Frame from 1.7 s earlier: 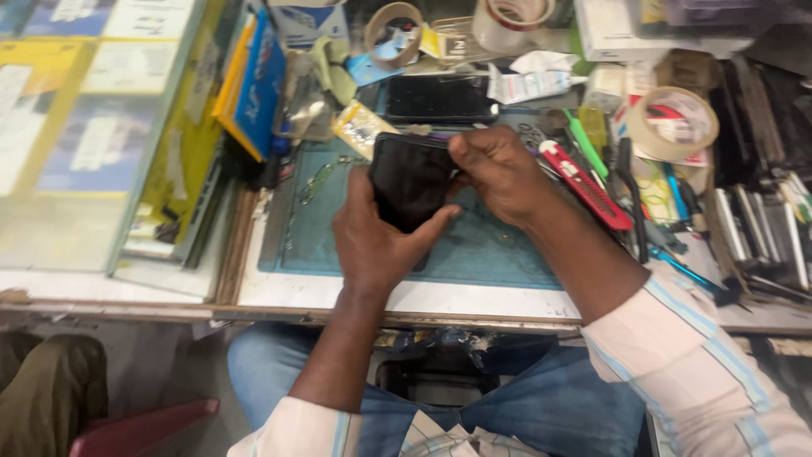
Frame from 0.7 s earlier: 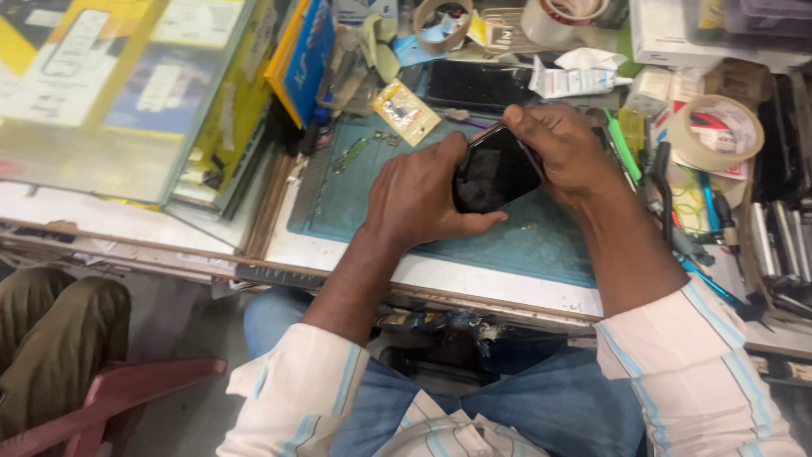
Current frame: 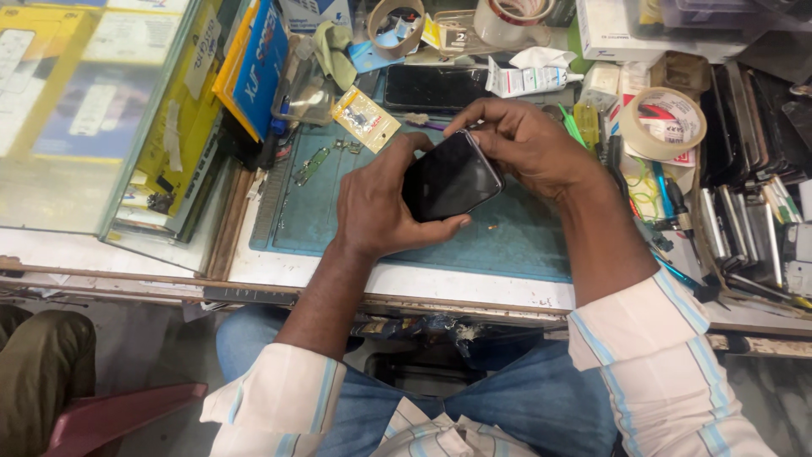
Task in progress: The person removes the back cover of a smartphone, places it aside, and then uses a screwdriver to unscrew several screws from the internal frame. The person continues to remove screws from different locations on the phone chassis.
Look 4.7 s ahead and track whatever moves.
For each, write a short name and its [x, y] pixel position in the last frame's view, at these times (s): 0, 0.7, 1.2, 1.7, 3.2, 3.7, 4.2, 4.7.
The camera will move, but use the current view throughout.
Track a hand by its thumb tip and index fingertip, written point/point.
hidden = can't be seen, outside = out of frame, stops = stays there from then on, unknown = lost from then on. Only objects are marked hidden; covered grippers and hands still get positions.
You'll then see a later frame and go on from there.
purple smartphone body: [450, 178] [384, 162] [357, 162] [323, 161] [377, 240] [372, 224] [420, 183] [447, 184]
translucent phone case with black rim: [454, 175] [438, 190] [444, 193] [463, 159] [337, 116] [324, 91] stops
purple phone back cover with black inside: hidden [388, 163] [362, 162] [327, 160] [378, 240] [373, 224] [425, 184] [452, 182]
left hand: [465, 219]/[425, 143] [393, 168]/[384, 120] [340, 141]/[374, 126] [282, 139]/[347, 116] [366, 252]/[423, 212] [363, 219]/[415, 188] [438, 155]/[442, 146] [467, 176]/[457, 149]
right hand: [469, 141]/[453, 136] [463, 128]/[451, 134] [465, 126]/[452, 135] [503, 101]/[491, 103] [374, 147]/[384, 114] [389, 129]/[390, 116] [456, 137]/[431, 111] [450, 148]/[457, 115]

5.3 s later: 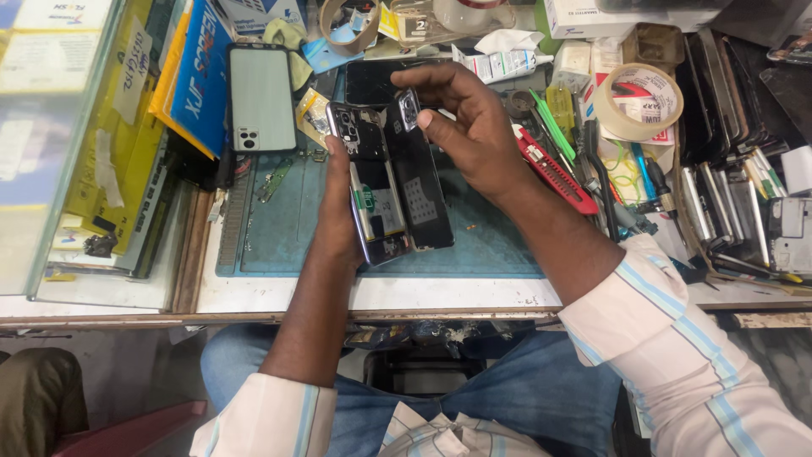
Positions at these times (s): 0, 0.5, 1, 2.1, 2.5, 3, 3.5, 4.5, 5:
purple smartphone body: [368, 184] [359, 179] [358, 180] [343, 181] [362, 182] [359, 185] [342, 190] [377, 149] [379, 155]
purple phone back cover with black inside: [419, 171] [420, 153] [427, 139] [422, 143] [392, 170] [363, 183] [344, 190] hidden hidden
left hand: [327, 141]/[383, 131] [312, 142]/[366, 124] [323, 151]/[370, 125] [279, 148]/[357, 125] [320, 138]/[367, 125] [321, 138]/[362, 130] [275, 153]/[310, 105] [349, 150]/[342, 131] [352, 154]/[346, 132]
right hand: [420, 119]/[409, 80] [429, 103]/[422, 63] [438, 87]/[436, 55] [429, 95]/[429, 70] [392, 138]/[392, 100] [381, 197]/[364, 158] [396, 268]/[332, 188] [404, 162]/[396, 149] [420, 135]/[413, 154]

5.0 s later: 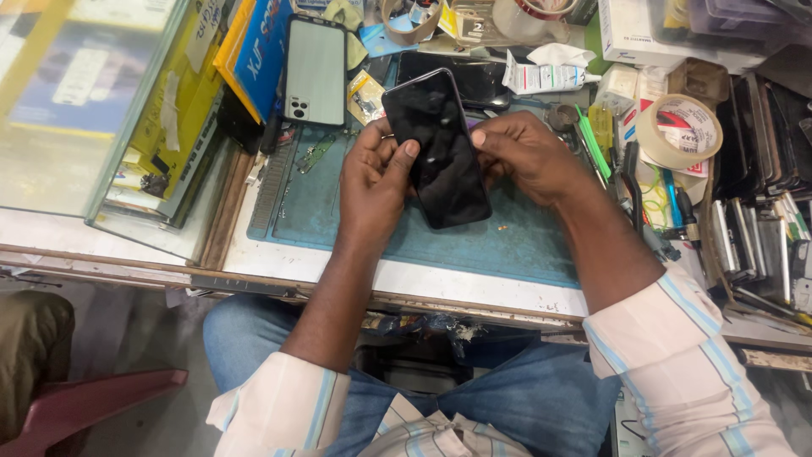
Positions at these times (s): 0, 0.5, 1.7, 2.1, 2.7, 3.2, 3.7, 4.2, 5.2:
purple smartphone body: [436, 149] [436, 145] [525, 54] [549, 15] [541, 21] [445, 151] [428, 140] [420, 136] [596, 57]
translucent phone case with black rim: [315, 71] [315, 71] [298, 30] [448, 112] [439, 119] [404, 155] [394, 151] [413, 141] [406, 129]
left hand: [414, 142]/[410, 121] [413, 139]/[406, 121] [280, 62]/[266, 62] [335, 95]/[367, 105] [331, 97]/[363, 108] [348, 86]/[376, 79] [332, 104]/[399, 106] [413, 118]/[408, 98] [379, 121]/[390, 105]
right hand: [479, 136]/[467, 153] [469, 134]/[469, 153] [533, 70]/[534, 66] [549, 56]/[544, 60] [545, 57]/[538, 52] [466, 159]/[442, 152] [458, 153]/[454, 149] [446, 157]/[459, 123] [609, 50]/[550, 24]

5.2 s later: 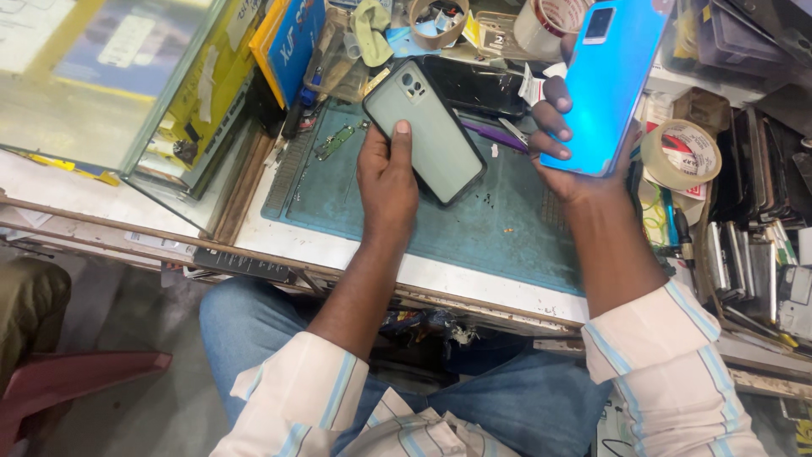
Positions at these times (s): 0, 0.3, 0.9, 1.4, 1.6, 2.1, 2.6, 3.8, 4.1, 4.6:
purple smartphone body: [606, 83] [599, 93] [612, 102] [569, 99] [576, 92] [577, 93] [565, 98] [503, 97] [462, 121] [459, 167]
translucent phone case with black rim: [425, 133] [426, 137] [425, 141] [432, 155] [420, 135] [401, 47] [369, 31] [358, 47] stops
purple phone back cover with black inside: [606, 83] [599, 93] [612, 102] [566, 99] [573, 92] [572, 93] [560, 98] [481, 117] [460, 122] [463, 165]
left hand: [402, 123]/[412, 109] [405, 125]/[416, 115] [405, 127]/[414, 115] [408, 125]/[417, 117] [407, 113]/[389, 77] [443, 110]/[424, 66] [374, 65]/[374, 45] [488, 122]/[473, 101] [477, 140]/[467, 115] [458, 170]/[452, 141]
right hand: [619, 77]/[567, 50] [617, 76]/[561, 59] [628, 83]/[558, 64] [586, 79]/[520, 79] [590, 75]/[530, 68] [587, 77]/[534, 75] [575, 82]/[524, 81] [510, 105]/[526, 75] [476, 175]/[470, 118] [486, 196]/[465, 135]

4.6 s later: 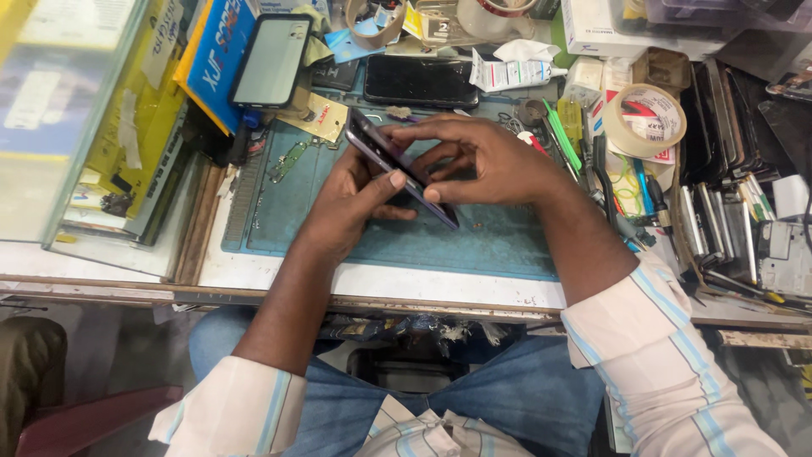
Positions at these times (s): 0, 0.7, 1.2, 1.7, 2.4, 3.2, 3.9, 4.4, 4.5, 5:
purple smartphone body: [398, 171] [383, 206] [391, 218] [400, 223] [400, 223] [400, 223] [400, 223] [400, 223] [400, 223] [417, 221]
translucent phone case with black rim: [272, 61] [272, 61] [272, 61] [272, 61] [311, 73] [414, 156] [420, 147] stops
purple phone back cover with black inside: [406, 166] [423, 143] [418, 162] [416, 163] [432, 124] [416, 128] [420, 144] stops
left hand: [400, 174]/[395, 139] [363, 235]/[334, 167] [375, 252]/[329, 187] [326, 150]/[287, 105] [294, 118]/[283, 111] [367, 163]/[346, 116] [368, 169]/[351, 125] [381, 169]/[363, 132] [393, 186]/[376, 147] [407, 261]/[405, 191]
right hand: [433, 198]/[401, 135] [433, 138]/[420, 108] [427, 164]/[414, 126] [428, 174]/[416, 137] [460, 113]/[448, 82] [436, 117]/[430, 106] [440, 135]/[428, 101] [537, 113]/[544, 104] [544, 124]/[549, 110] [580, 129]/[580, 112]

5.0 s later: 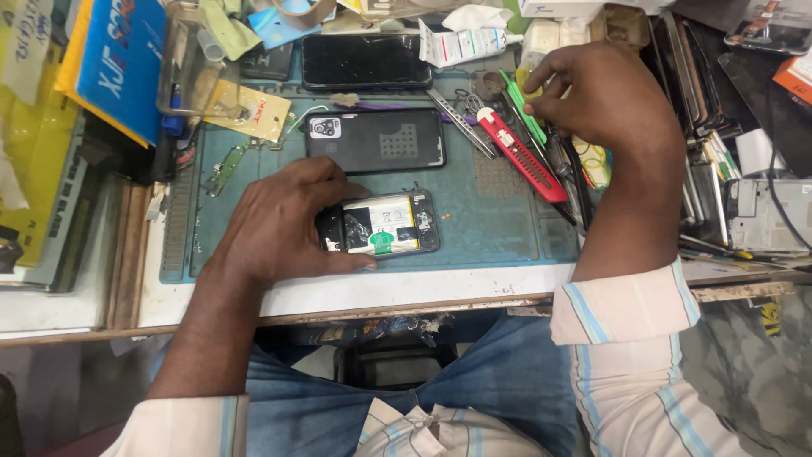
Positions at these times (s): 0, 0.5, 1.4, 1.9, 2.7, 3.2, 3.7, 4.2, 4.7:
purple smartphone body: [374, 227] [394, 224] [372, 233] [372, 233] [379, 228] [381, 232] stops
gray precision screwdriver: hidden hidden [625, 150] [496, 190] [496, 191] [489, 192] [484, 185] [473, 190] [461, 191]
left hand: [369, 270]/[358, 194] [392, 271]/[372, 190] [334, 201]/[335, 173] [321, 178]/[315, 181] [328, 274]/[326, 192] [331, 278]/[327, 194] stops
right hand: [537, 107]/[535, 89] [541, 49]/[551, 51] [639, 130]/[656, 108] [507, 177]/[520, 147] [478, 203]/[526, 148] [469, 203]/[512, 151] [472, 194]/[509, 147] [455, 196]/[486, 157] [456, 195]/[459, 147]

